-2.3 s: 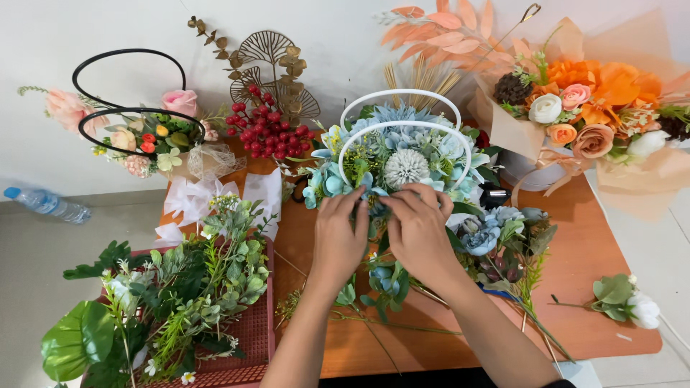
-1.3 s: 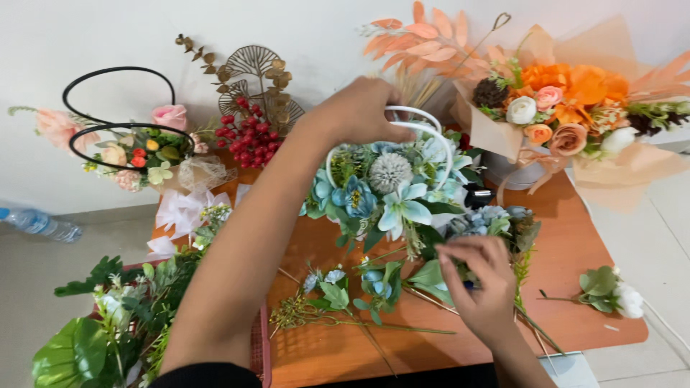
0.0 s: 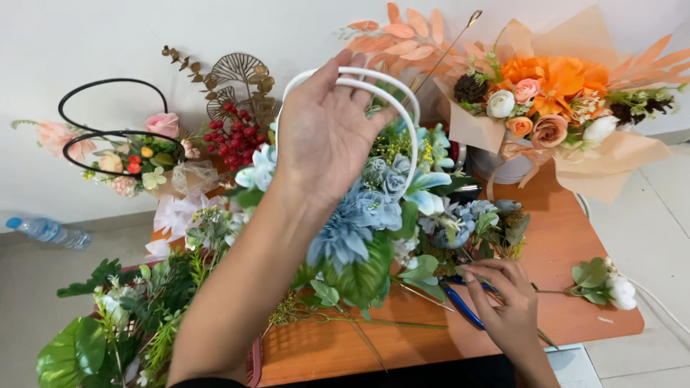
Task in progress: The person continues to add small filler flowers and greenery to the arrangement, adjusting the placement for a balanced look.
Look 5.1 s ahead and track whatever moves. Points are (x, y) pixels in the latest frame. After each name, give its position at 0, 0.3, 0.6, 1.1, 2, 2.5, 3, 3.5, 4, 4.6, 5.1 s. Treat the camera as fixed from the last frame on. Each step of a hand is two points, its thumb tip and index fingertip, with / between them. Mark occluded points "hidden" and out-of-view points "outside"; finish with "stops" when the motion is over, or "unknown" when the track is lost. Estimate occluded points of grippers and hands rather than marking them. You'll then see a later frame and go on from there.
left hand: (339, 62)/(351, 57) (316, 102)/(318, 84) (331, 100)/(335, 88) (328, 263)/(302, 262) (322, 147)/(304, 107) (299, 129)/(314, 120) (302, 142)/(318, 139) (294, 131)/(308, 124) (322, 139)/(325, 111) (312, 140)/(339, 122) (295, 130)/(313, 127)
right hand: (470, 276)/(463, 268) (449, 273)/(444, 267) (415, 253)/(414, 241) (397, 251)/(404, 247) (395, 136)/(411, 87) (397, 140)/(381, 97) (392, 133)/(371, 99) (386, 142)/(373, 114) (386, 137)/(391, 99) (390, 133)/(391, 121) (385, 136)/(389, 139)

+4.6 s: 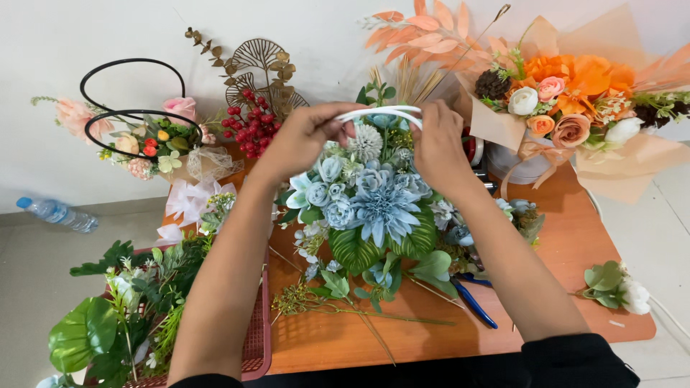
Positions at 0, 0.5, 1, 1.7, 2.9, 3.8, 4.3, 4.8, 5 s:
green sprig with small white flower: (526, 254) (526, 254) (526, 254) (526, 254) (526, 254) (526, 254) (527, 263) (537, 250) (557, 241)
left hand: (336, 125)/(364, 108) (317, 115)/(335, 114) (280, 109)/(304, 127) (281, 109)/(303, 130) (303, 152)/(282, 121) (357, 292)/(356, 283) (362, 296)/(357, 279) (359, 295)/(351, 279) (357, 295)/(350, 279)
right hand: (412, 123)/(413, 112) (407, 127)/(411, 130) (388, 129)/(387, 132) (394, 135)/(387, 138) (451, 192)/(438, 212) (402, 309)/(402, 282) (524, 265)/(535, 268) (534, 254)/(539, 263) (546, 251)/(552, 258)

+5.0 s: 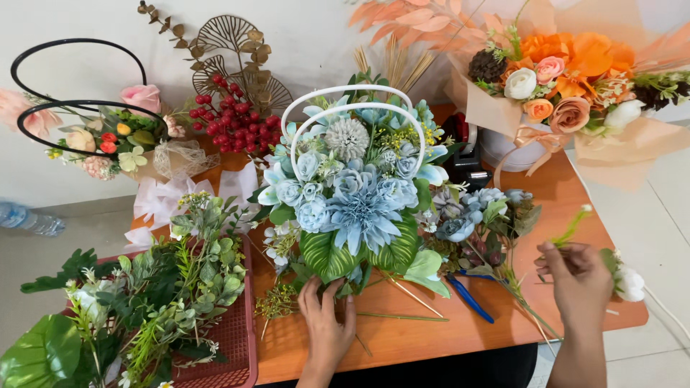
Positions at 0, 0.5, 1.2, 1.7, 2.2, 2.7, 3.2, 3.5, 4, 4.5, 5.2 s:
green sprig with small white flower: (563, 237) (578, 239) (531, 235) (534, 252) stops
left hand: (349, 297)/(340, 281) (348, 296)/(339, 288) (372, 143)/(371, 140) (363, 141)/(366, 142) (353, 144)/(366, 121) (360, 155)/(360, 120) (358, 156)/(356, 143) (357, 157)/(357, 136) (351, 162)/(352, 148) (356, 160)/(354, 164) (355, 164)/(346, 167)
right hand: (546, 244)/(552, 252) (557, 248)/(572, 241) (530, 234)/(542, 226) (411, 186)/(403, 160) (362, 154)/(371, 123) (370, 154)/(382, 134) (368, 154)/(380, 138) (368, 151)/(382, 138) (371, 153)/(381, 150) (365, 158)/(374, 147) (365, 157)/(363, 159)

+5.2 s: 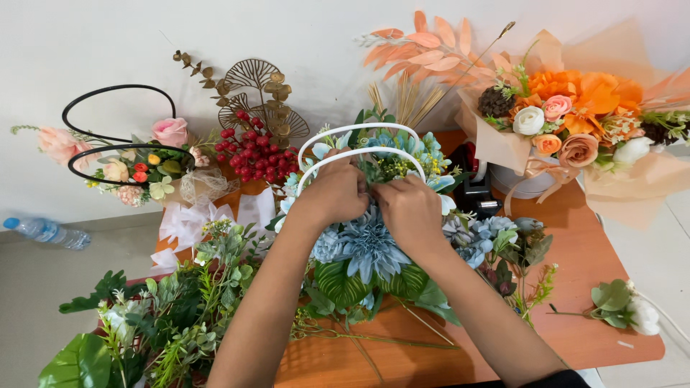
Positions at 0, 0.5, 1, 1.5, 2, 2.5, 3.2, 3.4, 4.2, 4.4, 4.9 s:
left hand: (369, 199)/(361, 202) (367, 201)/(358, 201) (365, 198)/(358, 200) (364, 198)/(357, 197) (369, 196)/(362, 160) (357, 193)/(362, 155) (385, 259)/(370, 213) (392, 262)/(365, 215) (366, 203)/(367, 187) (367, 191)/(377, 167) (351, 217)/(374, 194)
right hand: (379, 193)/(377, 195) (378, 194)/(374, 195) (375, 196)/(379, 199) (368, 197)/(389, 204) (377, 200)/(391, 205) (426, 229)/(416, 209) (397, 209)/(388, 191) (399, 212)/(384, 191) (396, 215)/(392, 206) (399, 234)/(394, 219) (443, 234)/(436, 210)

